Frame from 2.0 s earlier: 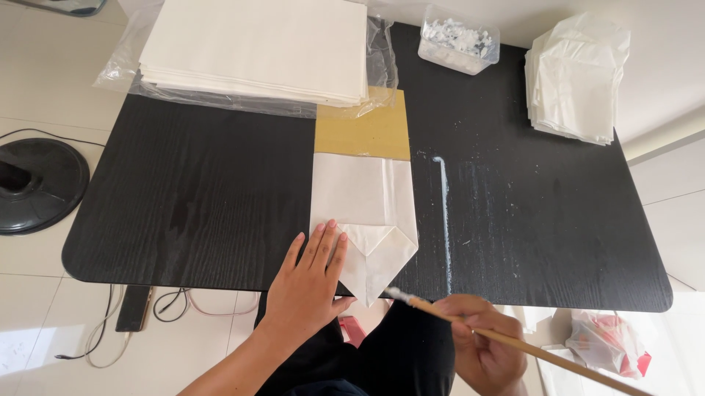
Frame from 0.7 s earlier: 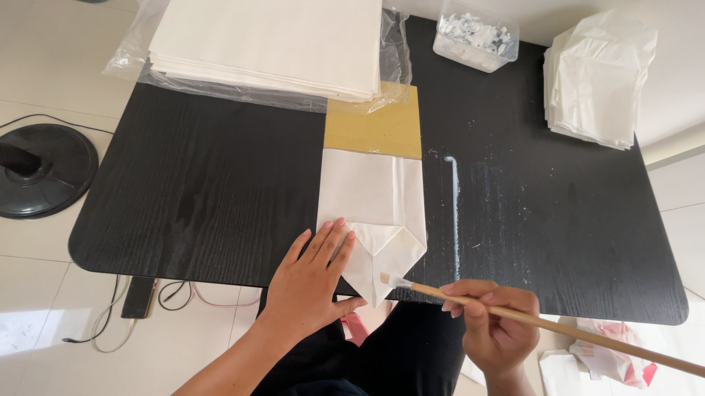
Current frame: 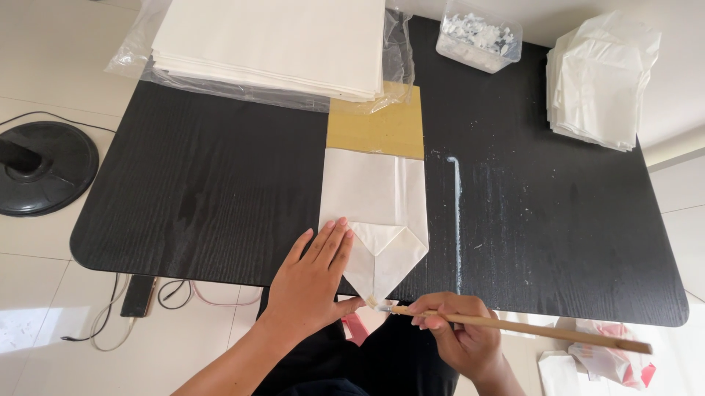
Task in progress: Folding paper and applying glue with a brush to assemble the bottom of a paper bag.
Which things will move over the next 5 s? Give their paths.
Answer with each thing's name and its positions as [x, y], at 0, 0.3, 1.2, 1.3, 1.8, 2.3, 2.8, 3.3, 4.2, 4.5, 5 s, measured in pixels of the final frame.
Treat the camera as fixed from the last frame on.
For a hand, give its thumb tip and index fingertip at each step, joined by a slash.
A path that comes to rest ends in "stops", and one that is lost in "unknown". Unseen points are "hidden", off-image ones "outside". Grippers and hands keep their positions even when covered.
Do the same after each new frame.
wooden glue brush: [509, 326] [502, 324] [507, 314] [531, 321] [500, 317] [509, 328] [508, 347] [472, 361] [432, 369] [460, 344] [462, 345]
right hand: [433, 319]/[427, 325] [423, 308]/[406, 291] [432, 313]/[423, 306] [442, 311]/[428, 305] [427, 307]/[414, 309] [436, 316]/[423, 313] [461, 336]/[455, 321] [446, 354]/[432, 333] [407, 356]/[414, 346] [415, 332]/[413, 320] [428, 336]/[415, 316]

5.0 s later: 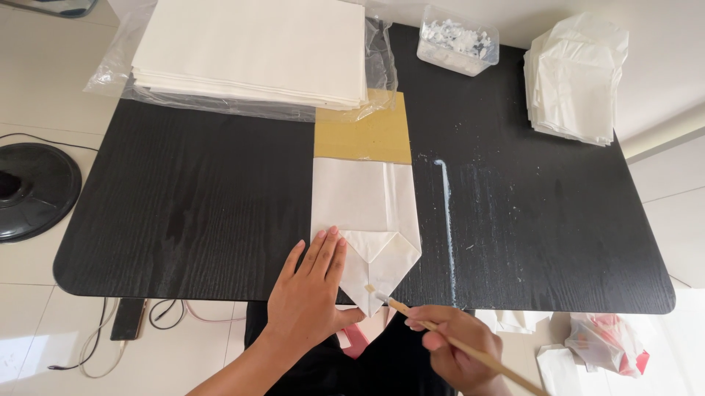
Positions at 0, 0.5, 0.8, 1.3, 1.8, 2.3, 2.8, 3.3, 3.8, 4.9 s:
wooden glue brush: [463, 346] [518, 310] [477, 282] [546, 292] [518, 291] [503, 297] [489, 291] [490, 293] [538, 307] [494, 304]
left hand: [367, 302]/[342, 239] [367, 303]/[342, 238] [365, 306]/[341, 237] [367, 304]/[342, 239] [357, 308]/[341, 243] [357, 309]/[339, 247] [363, 304]/[339, 247] [357, 307]/[339, 247] [355, 308]/[340, 248] [346, 310]/[338, 254]
right hand: [429, 339]/[415, 320] [444, 300]/[446, 297] [425, 278]/[428, 275] [476, 281]/[478, 282] [459, 283]/[461, 283] [447, 291]/[448, 290] [438, 289]/[441, 290] [438, 293]/[440, 293] [472, 298]/[475, 300] [434, 298]/[438, 298]

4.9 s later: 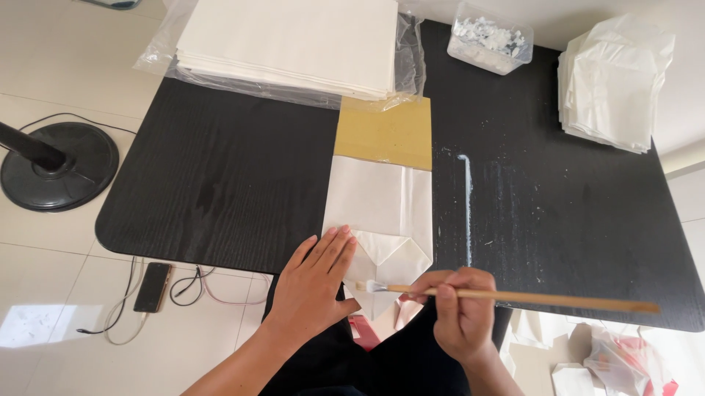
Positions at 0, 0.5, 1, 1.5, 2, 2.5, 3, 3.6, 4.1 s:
wooden glue brush: [507, 296] [509, 293] [528, 304] [555, 306] [509, 297] [500, 298] [505, 307] [519, 323] [528, 330]
left hand: [357, 296]/[353, 239] [355, 296]/[352, 239] [358, 298]/[352, 240] [358, 294]/[352, 241] [343, 278]/[351, 242] [361, 281]/[352, 241] [369, 288]/[352, 241] [363, 291]/[352, 242] [364, 299]/[353, 242]
right hand: [446, 286]/[450, 286] [454, 286]/[457, 284] [463, 292]/[465, 292] [496, 297]/[496, 298] [459, 292]/[458, 292] [452, 296]/[452, 294] [459, 304]/[458, 304] [464, 314]/[464, 314] [469, 319]/[468, 317]

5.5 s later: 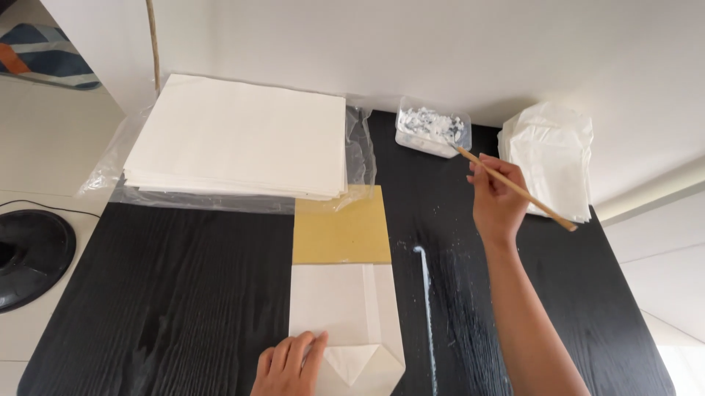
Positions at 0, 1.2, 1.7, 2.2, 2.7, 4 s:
wooden glue brush: [510, 184] [441, 154] stops
white paper bag: [345, 332] [348, 329] [347, 334] [346, 334] [348, 334] [337, 370]
yellow cardboard template: [340, 229] [340, 229] [340, 229] [340, 229] [340, 229] [343, 253]
left hand: [310, 350]/[322, 335] [354, 371]/[334, 343] [354, 391]/[342, 345] [349, 375]/[340, 342] [341, 385]/[337, 352] outside
right hand: [480, 167]/[483, 164] [447, 179]/[476, 152] outside/[371, 341] [356, 381]/[362, 346] [366, 385]/[367, 350] outside

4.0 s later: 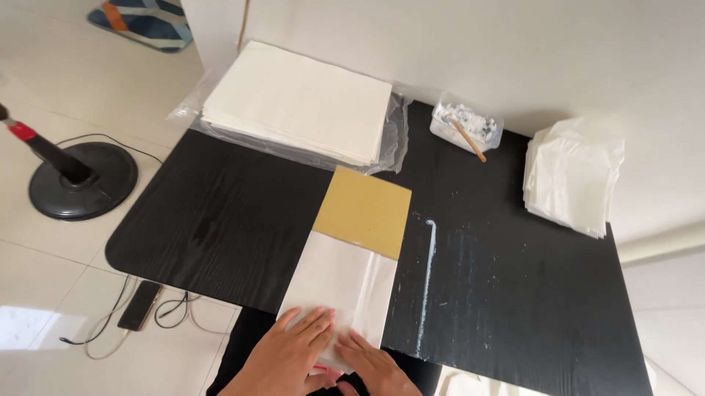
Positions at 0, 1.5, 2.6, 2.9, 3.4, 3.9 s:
white paper bag: [339, 301] [309, 317] [312, 290] [326, 289] [253, 261] [295, 293]
yellow cardboard template: [362, 215] [349, 260] [398, 307] [417, 313] [397, 310] [351, 258]
left hand: [338, 376]/[335, 327] [300, 323]/[288, 318] [311, 288]/[299, 309] [314, 280]/[300, 302] [184, 252]/[180, 274] [238, 283]/[230, 293]
right hand: [346, 381]/[341, 344] [343, 331]/[351, 308] [453, 301]/[446, 311] [480, 312]/[477, 335] [434, 267]/[443, 264] [369, 212]/[363, 202]

